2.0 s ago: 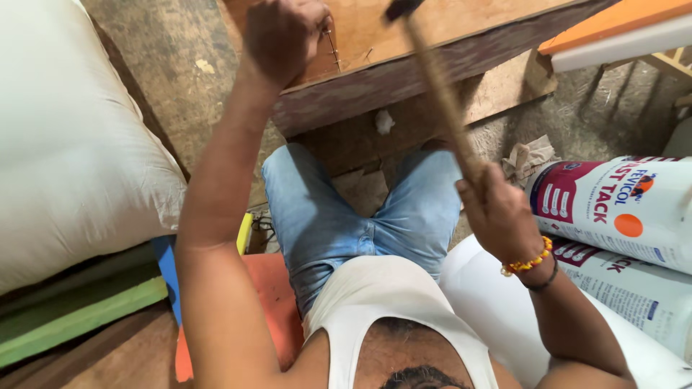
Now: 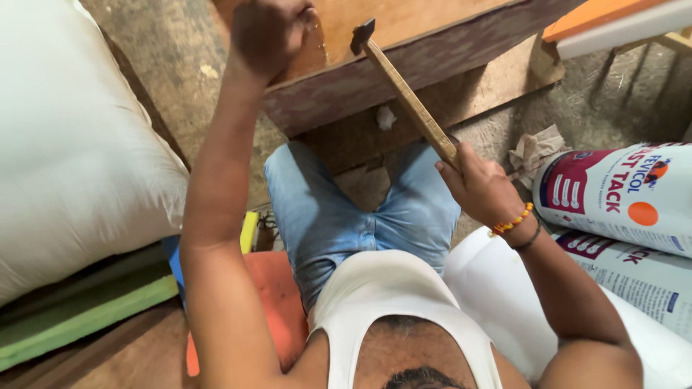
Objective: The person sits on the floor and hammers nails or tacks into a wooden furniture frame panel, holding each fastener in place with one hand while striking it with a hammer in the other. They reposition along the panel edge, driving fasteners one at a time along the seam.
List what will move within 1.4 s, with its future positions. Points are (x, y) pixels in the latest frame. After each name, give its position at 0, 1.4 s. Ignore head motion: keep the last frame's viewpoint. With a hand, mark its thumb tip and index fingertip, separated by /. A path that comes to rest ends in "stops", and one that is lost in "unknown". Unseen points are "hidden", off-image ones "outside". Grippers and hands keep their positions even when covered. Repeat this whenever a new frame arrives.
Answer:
wooden-handled hammer: (411, 103) (462, 100)
bunch of small metal nails: (305, 17) (403, 168)
left hand: (311, 11)/(305, 9) (398, 147)/(411, 140)
right hand: (439, 165)/(457, 154) (432, 163)/(442, 155)

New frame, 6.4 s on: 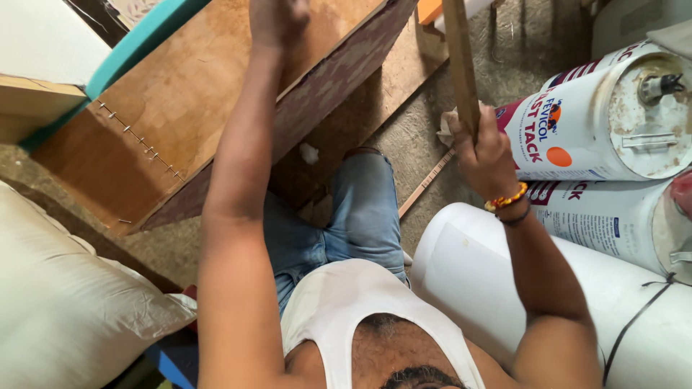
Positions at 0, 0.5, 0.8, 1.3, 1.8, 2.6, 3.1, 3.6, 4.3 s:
wooden-handled hammer: (462, 63) (440, 104) (428, 119) (419, 120) (419, 122) (427, 123) (429, 113) (415, 112) (394, 110)
bunch of small metal nails: hidden (358, 171) (357, 178) (352, 174) (345, 159) hidden hidden hidden (305, 59)
right hand: (456, 124)/(464, 116) (435, 164)/(439, 168) (424, 171)/(427, 173) (417, 174)/(422, 176) (417, 174)/(421, 176) (423, 177)/(425, 177) (426, 173)/(428, 171) (419, 171)/(421, 167) (418, 165)/(426, 149)

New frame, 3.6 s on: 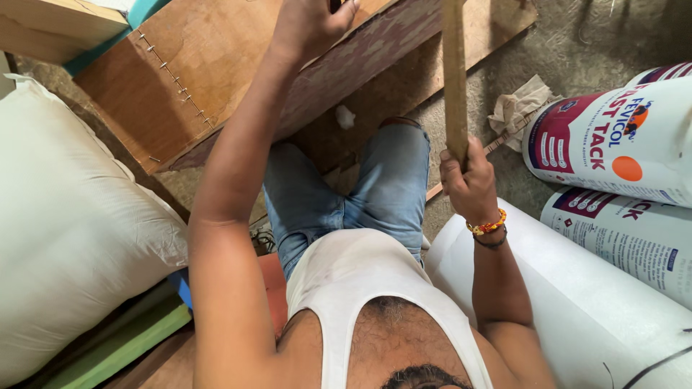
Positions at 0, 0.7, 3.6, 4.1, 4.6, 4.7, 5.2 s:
wooden-handled hammer: (455, 84) (429, 79) (430, 70) outside (323, 43) (306, 3) outside
bunch of small metal nails: hidden (343, 5) outside outside (300, 207) (289, 214) (99, 117)
left hand: (356, 3)/(341, 6) (358, 8)/(352, 0) outside outside (287, 174)/(315, 161) (277, 187)/(303, 159) (107, 79)/(121, 21)
right hand: (445, 152)/(449, 149) (443, 146)/(456, 130) (446, 131)/(462, 122) (370, 85)/(381, 75) (298, 208)/(309, 181) (280, 217)/(292, 183) (94, 82)/(111, 30)

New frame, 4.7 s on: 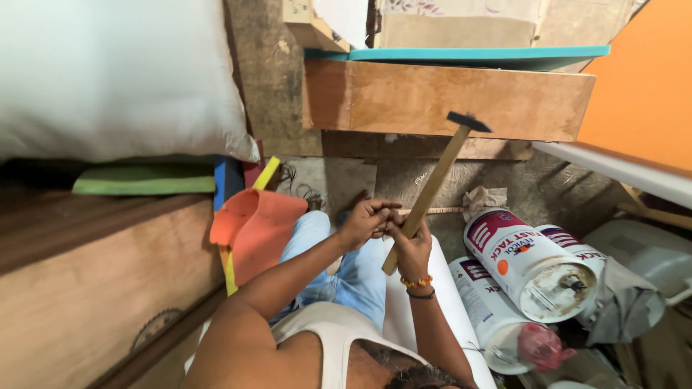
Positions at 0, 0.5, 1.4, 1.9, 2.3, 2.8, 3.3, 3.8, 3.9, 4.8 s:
wooden-handled hammer: (435, 184) (426, 122) (395, 111) (423, 114) (470, 127) (544, 152) (547, 160) (542, 165) (540, 162) (527, 151)
bunch of small metal nails: (385, 219) (371, 176) (348, 154) (373, 166) (406, 156) (447, 124) (500, 102) hidden hidden hidden
left hand: (388, 210)/(399, 206) (381, 171)/(393, 160) (359, 153)/(361, 152) (383, 163)/(383, 166) (418, 156)/(417, 156) (458, 126)/(457, 127) (512, 103)/(510, 101) (545, 85)/(543, 84) (542, 84)/(541, 81) (538, 89)/(538, 85)
right hand: (392, 226)/(399, 219) (380, 174)/(391, 163) (359, 152)/(367, 146) (395, 156)/(403, 148) (423, 157)/(434, 152) (498, 160)/(503, 163) (510, 171)/(513, 171) (506, 178)/(510, 178) (507, 177)/(512, 176) (505, 174)/(513, 172)

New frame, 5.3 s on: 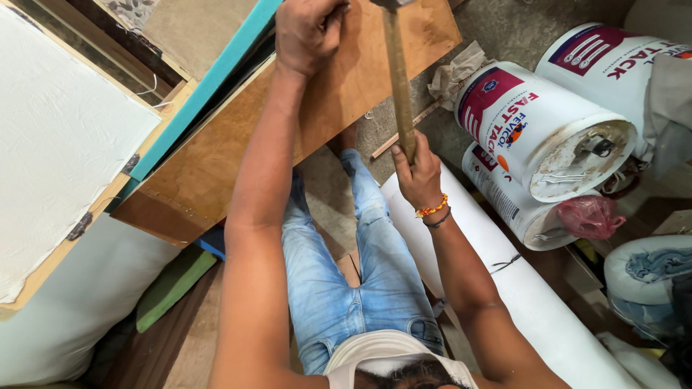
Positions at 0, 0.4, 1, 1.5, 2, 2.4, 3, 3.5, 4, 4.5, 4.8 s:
wooden-handled hammer: (400, 86) (394, 87) (400, 95) (381, 87) (407, 88) (442, 103) (391, 75) (383, 82) (397, 132) (354, 163) (355, 153)
bunch of small metal nails: hidden hidden hidden hidden hidden hidden hidden hidden (333, 191) (280, 183) (254, 156)
right hand: (395, 147)/(405, 131) (391, 146)/(400, 133) (393, 148)/(403, 137) (387, 146)/(398, 137) (395, 147)/(403, 141) (398, 137)/(405, 129) (386, 131)/(396, 124) (384, 129)/(397, 125) (380, 184)/(385, 185) (335, 214)/(340, 214) (338, 208)/(344, 206)

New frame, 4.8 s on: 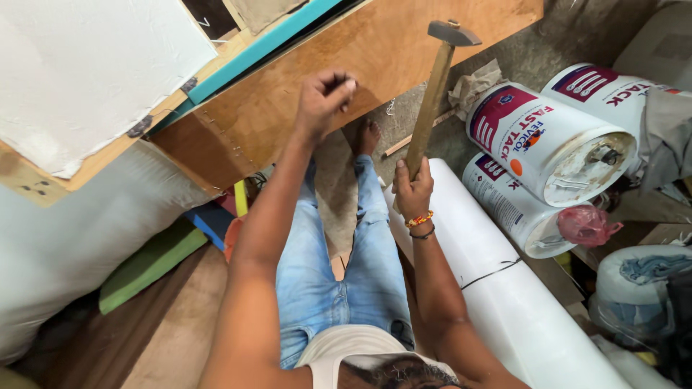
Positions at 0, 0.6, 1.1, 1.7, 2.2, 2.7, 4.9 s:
wooden-handled hammer: (429, 108) (434, 97) (400, 98) (399, 89) (410, 93) (411, 89) (459, 123)
left hand: (350, 83)/(354, 85) (360, 24)/(355, 22) (360, 24)/(353, 22) (365, 23)/(359, 20) (368, 22)/(357, 24) (352, 26)/(347, 22) (340, 22)/(338, 28)
right hand: (400, 163)/(404, 163) (415, 154)/(420, 155) (404, 146)/(413, 138) (404, 139)/(416, 129) (409, 137)/(419, 134) (407, 141)/(417, 137) (435, 171)/(439, 170)

